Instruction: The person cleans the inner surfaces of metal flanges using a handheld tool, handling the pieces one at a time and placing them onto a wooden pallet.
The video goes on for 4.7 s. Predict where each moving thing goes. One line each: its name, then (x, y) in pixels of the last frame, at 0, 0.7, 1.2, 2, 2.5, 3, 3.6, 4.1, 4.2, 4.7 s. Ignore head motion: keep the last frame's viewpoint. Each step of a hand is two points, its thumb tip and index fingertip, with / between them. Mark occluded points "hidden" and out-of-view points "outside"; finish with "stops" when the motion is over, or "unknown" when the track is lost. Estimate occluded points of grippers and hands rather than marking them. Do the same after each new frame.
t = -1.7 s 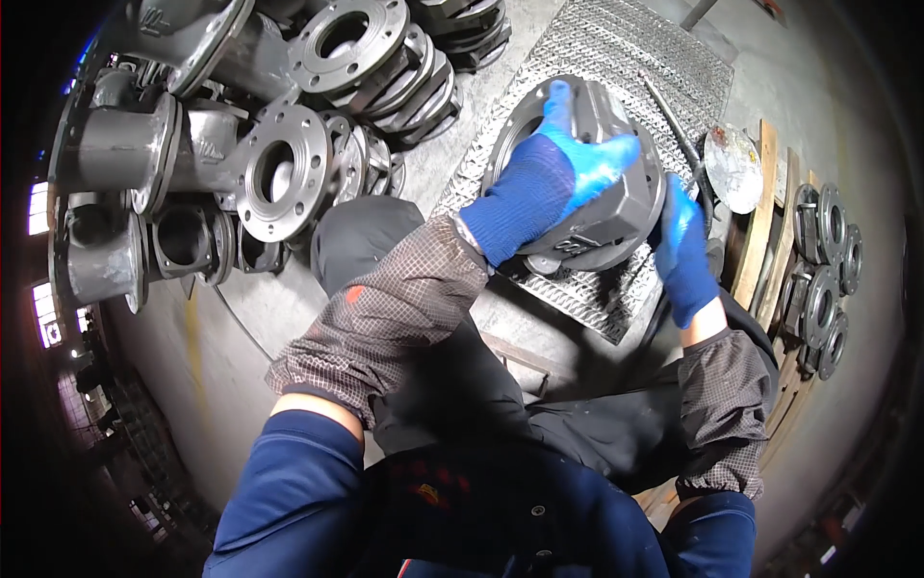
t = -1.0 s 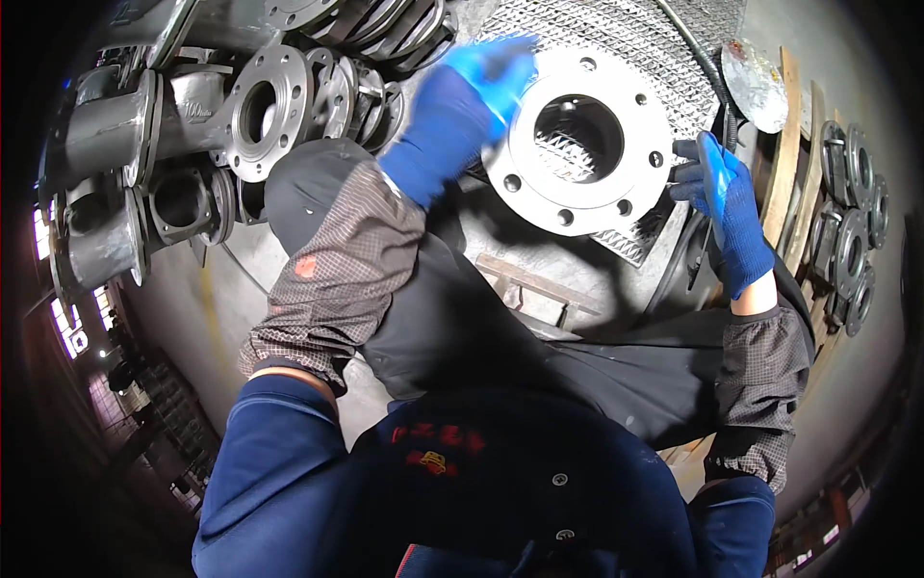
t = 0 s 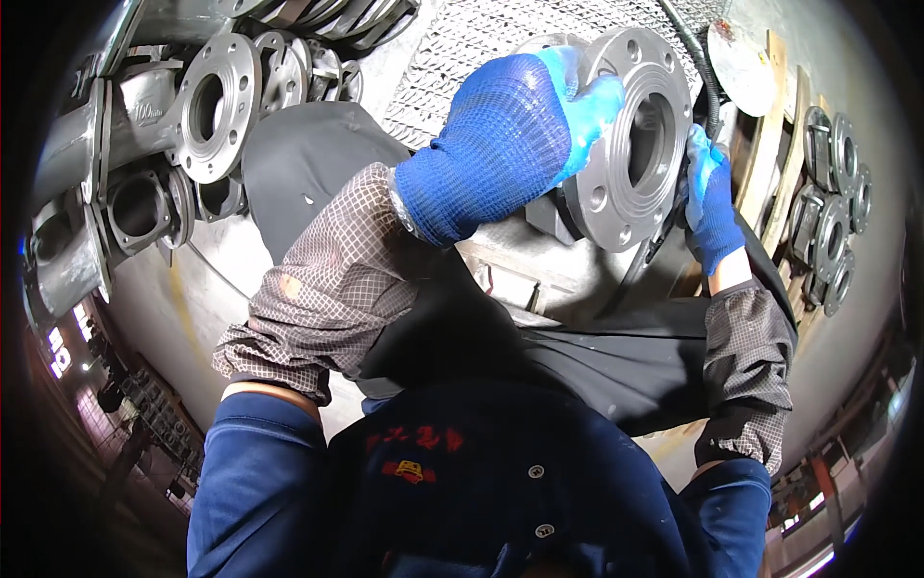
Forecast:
grey cast metal flanged valve body: (614, 137) (595, 119) (571, 121) (581, 118) (560, 144) (592, 136) (614, 163) (604, 150) (600, 151) (606, 143)
flat steel scraper blade: hidden (764, 128) (700, 139) (696, 104) (673, 222) (637, 319) hidden hidden hidden (753, 301)
left hand: (619, 94)/(583, 104) (508, 43)/(513, 72) (477, 54)/(499, 75) (504, 37)/(495, 31) (616, 104)/(669, 53) (630, 121)/(668, 87) (634, 148)/(674, 105) (611, 143)/(631, 84) (620, 146)/(646, 84) (615, 134)/(625, 74)
right hand: (694, 126)/(673, 134) (725, 123)/(709, 117) (660, 134)/(650, 118) (654, 97)/(663, 78) (638, 108)/(636, 57) (649, 265)/(631, 246) (650, 269)/(636, 217) (636, 252)/(616, 205) (636, 247)/(615, 200) (656, 230)/(631, 208)

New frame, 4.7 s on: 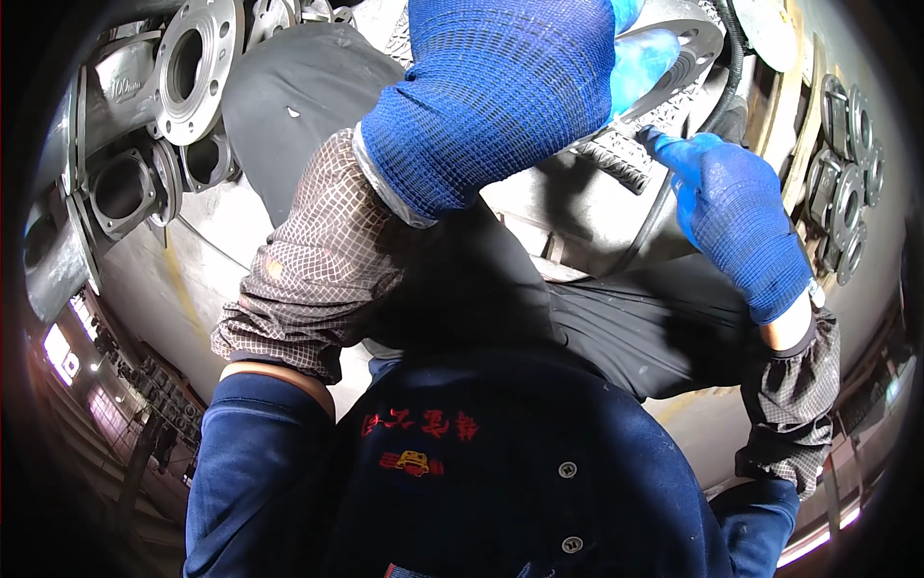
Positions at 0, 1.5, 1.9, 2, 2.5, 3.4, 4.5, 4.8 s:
grey cast metal flanged valve body: (650, 61) (646, 59) (643, 58) (644, 58) (644, 56) (647, 51) (669, 79) (660, 67)
flat steel scraper blade: (791, 253) (778, 244) (780, 245) (783, 250) (676, 129) (634, 141) (706, 51) (700, 48)
left hand: (661, 51)/outside (664, 43)/outside (655, 41)/outside (653, 40)/outside (641, 32)/outside (587, 39)/(550, 28) (722, 112)/(739, 90) (721, 79)/(734, 6)
right hand: (689, 170)/(660, 146) (685, 172)/(644, 132) (684, 167)/(654, 137) (685, 168)/(656, 139) (680, 143)/(659, 106) (626, 149)/(599, 120) (715, 91)/(733, 43) (696, 74)/(724, 28)

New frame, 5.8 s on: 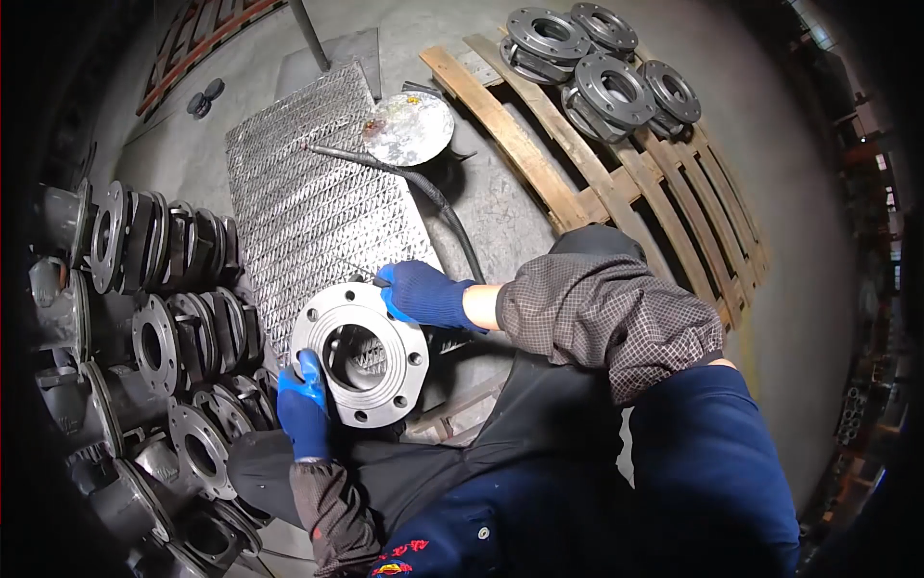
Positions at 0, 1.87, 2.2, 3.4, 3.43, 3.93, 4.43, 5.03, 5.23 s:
grey cast metal flanged valve body: (361, 354) (704, 164) (699, 154) stops
grey cast metal flanged valve body: (123, 238) (123, 238) (123, 238) (123, 238) (123, 238) (123, 238) (135, 231) (226, 290) (333, 309)
flat steel scraper blade: (383, 282) (695, 235) (681, 233) hidden hidden (398, 225) (355, 284) (321, 267) (342, 244)
left hand: (304, 353)/(301, 373) (685, 174)/(684, 165) (601, 210)/(606, 188) outside outside (133, 286)/(114, 269) (129, 220)/(108, 209) (275, 312)/(222, 258) (374, 341)/(348, 288)
right hand: (383, 295)/(381, 295) (732, 191)/(722, 189) (699, 185)/(695, 189) (615, 191)/(614, 181) (613, 177)/(612, 167) (329, 250)/(292, 220) (342, 274)/(329, 238) (313, 263)/(303, 235) (329, 252)/(315, 237)

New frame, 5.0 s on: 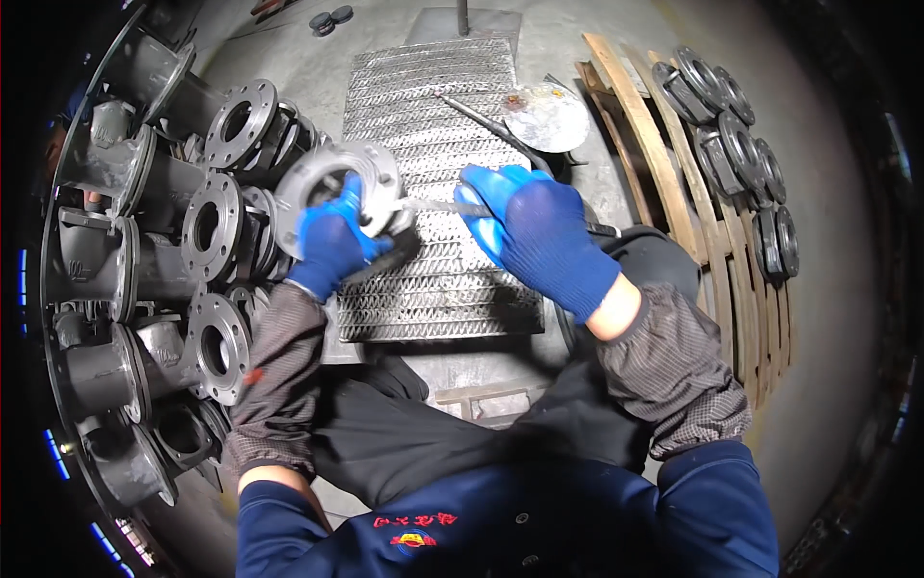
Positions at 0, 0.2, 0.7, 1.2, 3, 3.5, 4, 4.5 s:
grey cast metal flanged valve body: (344, 199) (436, 259) (465, 277) (475, 281) (501, 255) (445, 292) (436, 295) (401, 302)
flat steel scraper blade: (476, 211) (495, 200) (572, 156) hidden hidden hidden (481, 199) (491, 212)
left hand: (388, 237)/(357, 168) (464, 302)/(463, 244) (421, 307)/(414, 273) (387, 270)/(405, 283) (451, 263)/(442, 235) (379, 268)/(371, 253) (417, 276)/(367, 232) (378, 264)/(362, 235)
right hand: (471, 204)/(471, 176) (480, 202)/(471, 184) (544, 158)/(540, 171) (524, 211)/(531, 228) (556, 232)/(550, 233) (492, 206)/(492, 211) (462, 211)/(454, 220) (495, 115)/(515, 112)

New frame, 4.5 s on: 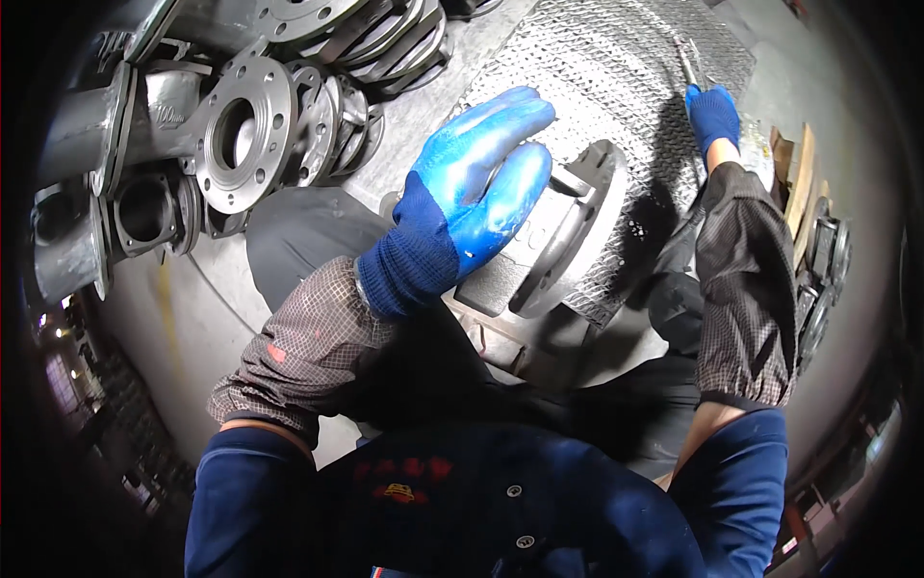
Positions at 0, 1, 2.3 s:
grey cast metal flanged valve body: (527, 231) (496, 283) (524, 239)
flat steel scraper blade: (657, 190) (719, 351) (628, 229)
pneumatic pencil grinder with black hose: (694, 87) (610, 335) (591, 247)
left hand: (541, 170)/(543, 114) (622, 281)/(647, 266) (526, 162)/(502, 124)
right hand: (687, 82)/(701, 96) (700, 336)/(672, 306) (596, 215)/(567, 224)

